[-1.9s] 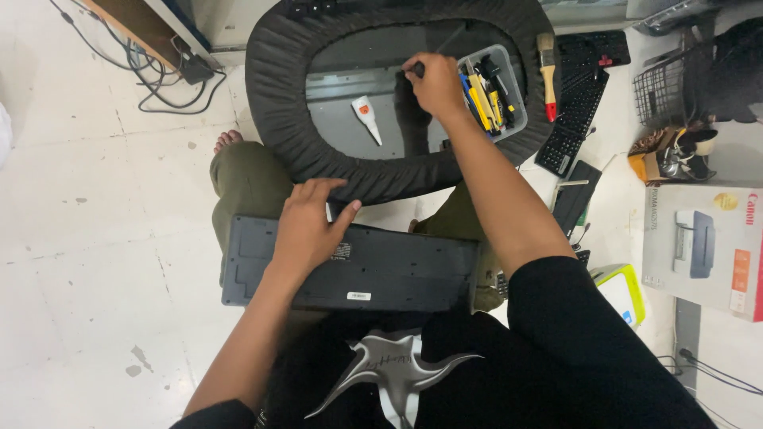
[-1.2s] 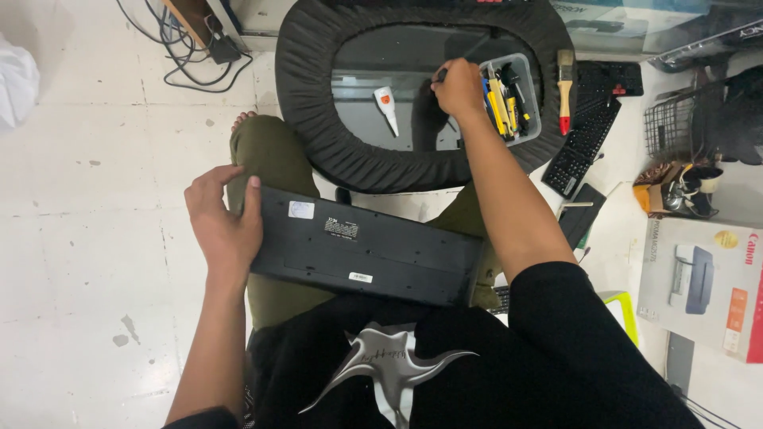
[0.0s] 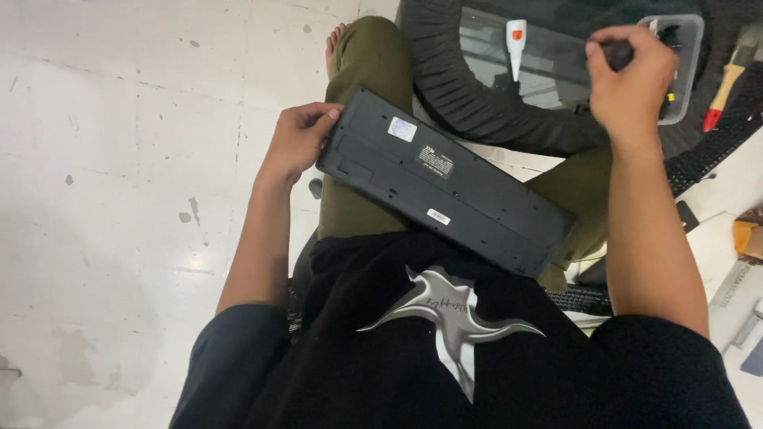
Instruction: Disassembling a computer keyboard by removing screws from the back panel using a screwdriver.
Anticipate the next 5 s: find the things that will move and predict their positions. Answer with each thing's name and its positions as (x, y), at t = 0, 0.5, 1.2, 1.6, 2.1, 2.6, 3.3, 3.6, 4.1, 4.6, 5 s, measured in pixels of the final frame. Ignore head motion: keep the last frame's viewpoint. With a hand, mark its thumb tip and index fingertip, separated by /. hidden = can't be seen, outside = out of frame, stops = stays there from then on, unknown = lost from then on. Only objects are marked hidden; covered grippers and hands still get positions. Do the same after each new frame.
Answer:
black keyboard with white stickers: (444, 182) (437, 186) (429, 190) (427, 193) (418, 183) (403, 180) (402, 181) stops
black-handled screwdriver: (616, 55) (530, 112) (446, 162) (497, 224) (341, 186) (334, 176) (338, 177) (339, 174) (335, 162) (320, 157) (324, 156)
left hand: (335, 110)/(349, 113) (322, 148)/(327, 136) (317, 169)/(320, 162) (327, 186)/(319, 151) (348, 187)/(339, 157) (345, 185)/(337, 155) stops
right hand: (595, 42)/(595, 41) (503, 98)/(501, 93) (427, 148)/(423, 146) (474, 202)/(473, 200) (320, 175)/(313, 176) (315, 170)/(311, 168) (320, 172)/(312, 170) (320, 171)/(314, 169) (334, 173)/(310, 151) (313, 158)/(315, 125) (318, 155)/(318, 128)

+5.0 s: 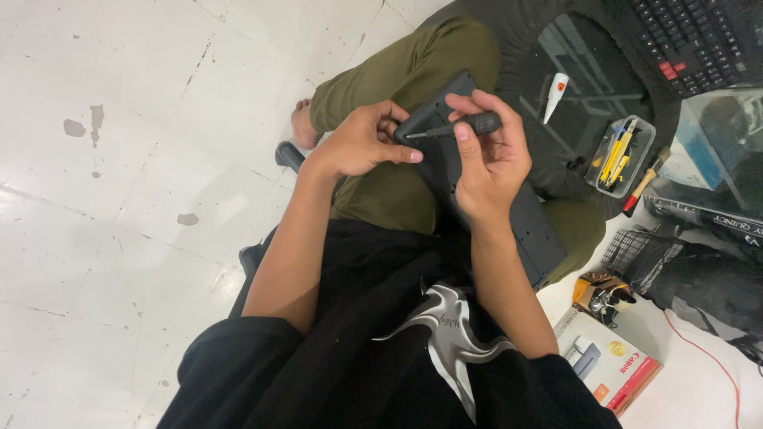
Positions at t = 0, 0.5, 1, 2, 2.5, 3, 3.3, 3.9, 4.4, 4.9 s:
black-handled screwdriver: (465, 126) (461, 127) (446, 141) (447, 123) (446, 130) stops
left hand: (419, 161)/(410, 126) (419, 162)/(411, 127) (421, 164)/(414, 128) (418, 161)/(410, 126) (418, 160)/(410, 126) (417, 161)/(410, 125) (416, 160)/(409, 123) (416, 162)/(410, 108) stops
right hand: (459, 122)/(476, 95) (454, 123)/(473, 93) (447, 138)/(456, 104) (473, 123)/(471, 103) (458, 130)/(465, 120) (462, 129)/(463, 117) (453, 128)/(477, 118) (462, 132)/(470, 116) (458, 135)/(457, 122) (456, 135)/(465, 115)

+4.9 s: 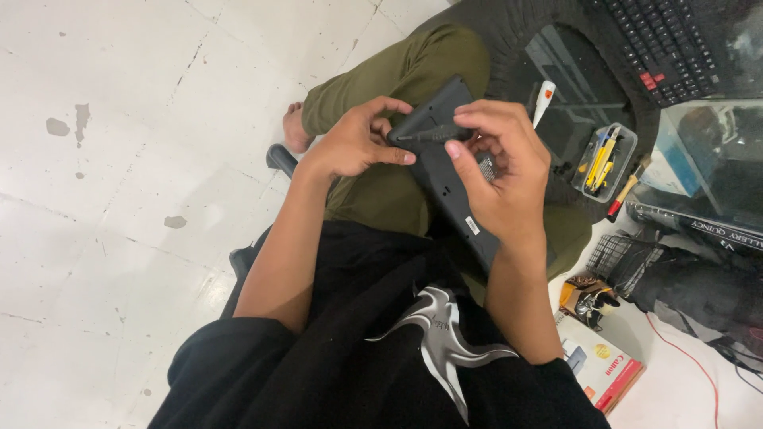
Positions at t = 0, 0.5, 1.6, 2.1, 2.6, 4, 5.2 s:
black keyboard with white stickers: (473, 181) (474, 180) (470, 178) (470, 177) (468, 178) (486, 195) (539, 185)
black-handled screwdriver: (439, 133) (439, 132) (433, 129) (430, 127) (432, 126) (598, 138) (649, 242)
left hand: (412, 165)/(407, 114) (422, 157)/(393, 160) (414, 148)/(393, 162) (414, 148)/(393, 161) (412, 149)/(392, 163) (419, 117)/(405, 116) (522, 131)/(511, 103)
right hand: (450, 136)/(460, 117) (457, 134)/(453, 117) (447, 130)/(449, 113) (441, 120)/(447, 101) (433, 117)/(451, 102) (588, 125)/(589, 124) (635, 226)/(635, 228)

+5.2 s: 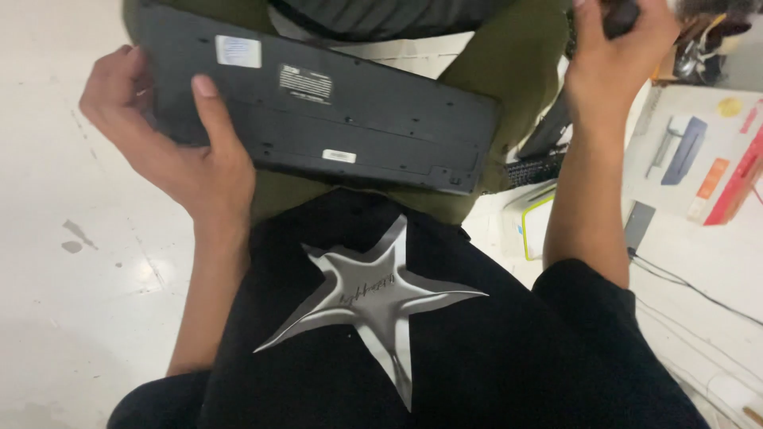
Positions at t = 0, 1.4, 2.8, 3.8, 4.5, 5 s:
black keyboard with white stickers: (322, 110) (309, 106) stops
black-handled screwdriver: (618, 19) (499, 206) (494, 213) (522, 206) (509, 215) (510, 218)
left hand: (204, 80)/(151, 54) (452, 181)/(437, 168) (453, 183)/(441, 165) (455, 187)/(452, 179) stops
right hand: (584, 7)/(586, 10) (473, 185)/(476, 186) (463, 193)/(468, 188) (525, 209)/(552, 194) (508, 220)/(530, 212) (516, 227)/(529, 218)

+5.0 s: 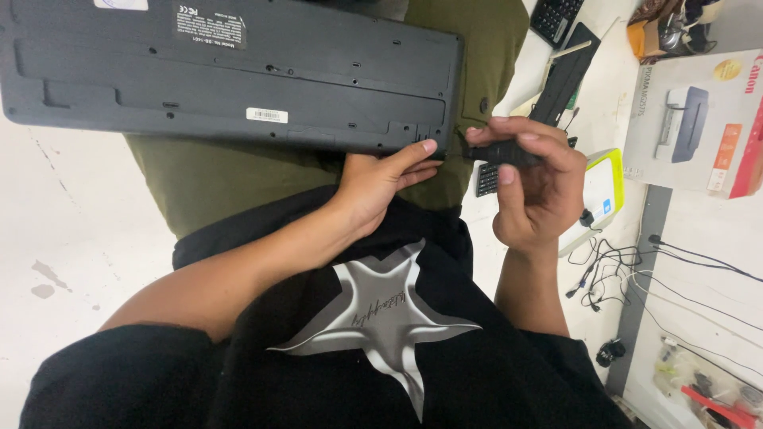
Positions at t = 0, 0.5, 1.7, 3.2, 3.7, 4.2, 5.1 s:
right hand: (509, 165)/(522, 145) (503, 138)/(542, 125) (511, 139)/(545, 130) (494, 146)/(535, 131) (500, 141)/(540, 132) (492, 144)/(536, 133) (501, 150)/(515, 126)

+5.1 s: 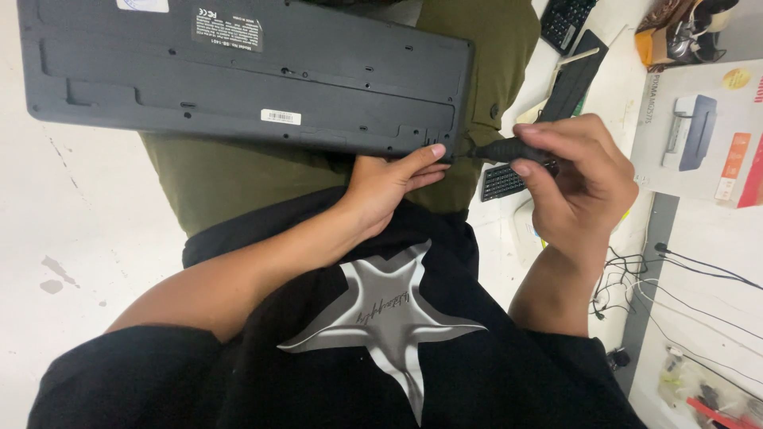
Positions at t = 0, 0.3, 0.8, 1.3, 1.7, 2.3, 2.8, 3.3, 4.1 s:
black-handled screwdriver: (507, 151) (512, 149) (510, 150) (510, 151) (506, 151) (511, 149) (505, 153) (506, 148) (564, 57)
left hand: (441, 150)/(440, 144) (442, 151)/(441, 143) (443, 150)/(441, 144) (442, 151)/(439, 143) (442, 151)/(442, 145) (442, 151)/(441, 143) (443, 150)/(441, 146) (442, 150)/(441, 145) (422, 151)/(426, 173)
right hand: (515, 153)/(529, 130) (519, 144)/(541, 129) (496, 148)/(543, 134) (499, 149)/(546, 139) (517, 155)/(533, 134) (520, 149)/(544, 137) (514, 160)/(534, 139) (522, 156)/(532, 131) (589, 29)/outside

